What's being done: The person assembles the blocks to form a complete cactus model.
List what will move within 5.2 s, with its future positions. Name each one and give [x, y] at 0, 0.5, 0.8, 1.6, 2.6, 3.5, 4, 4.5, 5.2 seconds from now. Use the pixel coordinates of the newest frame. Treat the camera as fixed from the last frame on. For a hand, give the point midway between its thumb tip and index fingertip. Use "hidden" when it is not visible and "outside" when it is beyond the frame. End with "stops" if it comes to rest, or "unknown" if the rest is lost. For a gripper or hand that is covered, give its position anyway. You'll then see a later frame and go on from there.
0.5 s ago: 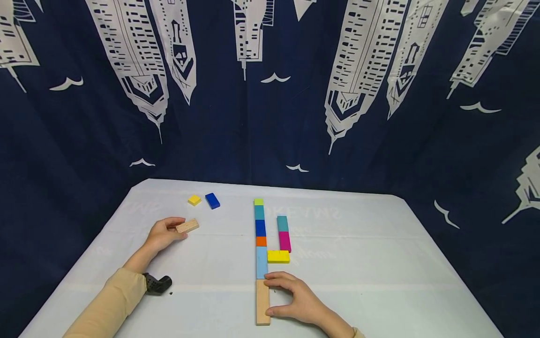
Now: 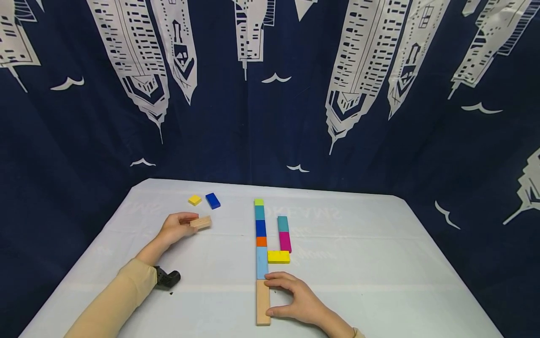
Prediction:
short natural wooden block: [201, 223] [226, 222] [240, 226] [246, 227] stops
dark blue rectangular block: [213, 200] [213, 200] [213, 200] [213, 200] [213, 200] [213, 200] [214, 200] [216, 202] [229, 207]
left hand: [203, 222] [228, 221] [242, 224] [249, 225] [242, 210] [216, 199] [217, 200] [218, 201] [233, 205]

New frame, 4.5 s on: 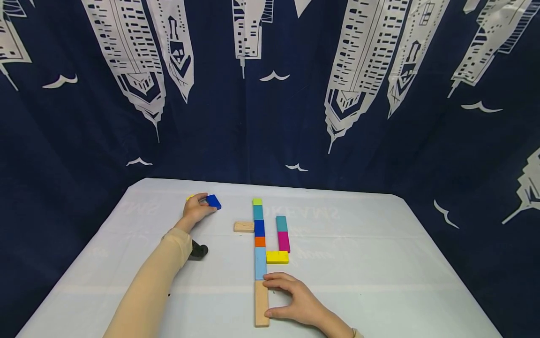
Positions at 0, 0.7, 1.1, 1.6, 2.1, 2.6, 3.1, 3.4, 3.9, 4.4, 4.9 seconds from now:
dark blue rectangular block: [213, 202] [227, 207] [234, 212] [235, 213] stops
left hand: [216, 201] [231, 205] [237, 209] [238, 210] [239, 209] [241, 210] [241, 210] [233, 202] [208, 194] [194, 197] [195, 200]

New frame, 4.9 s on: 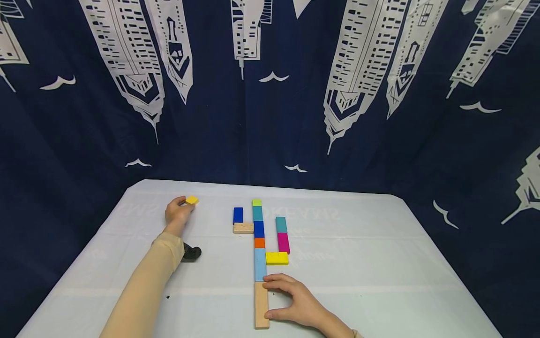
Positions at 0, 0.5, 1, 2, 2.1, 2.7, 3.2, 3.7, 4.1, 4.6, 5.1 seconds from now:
small yellow square block: [192, 200] [192, 200] [193, 200] [197, 200] [198, 201] [215, 199] [232, 198] [237, 202] stops
left hand: [194, 201] [194, 203] [194, 202] [198, 200] [200, 201] [218, 199] [235, 199] [241, 203] stops

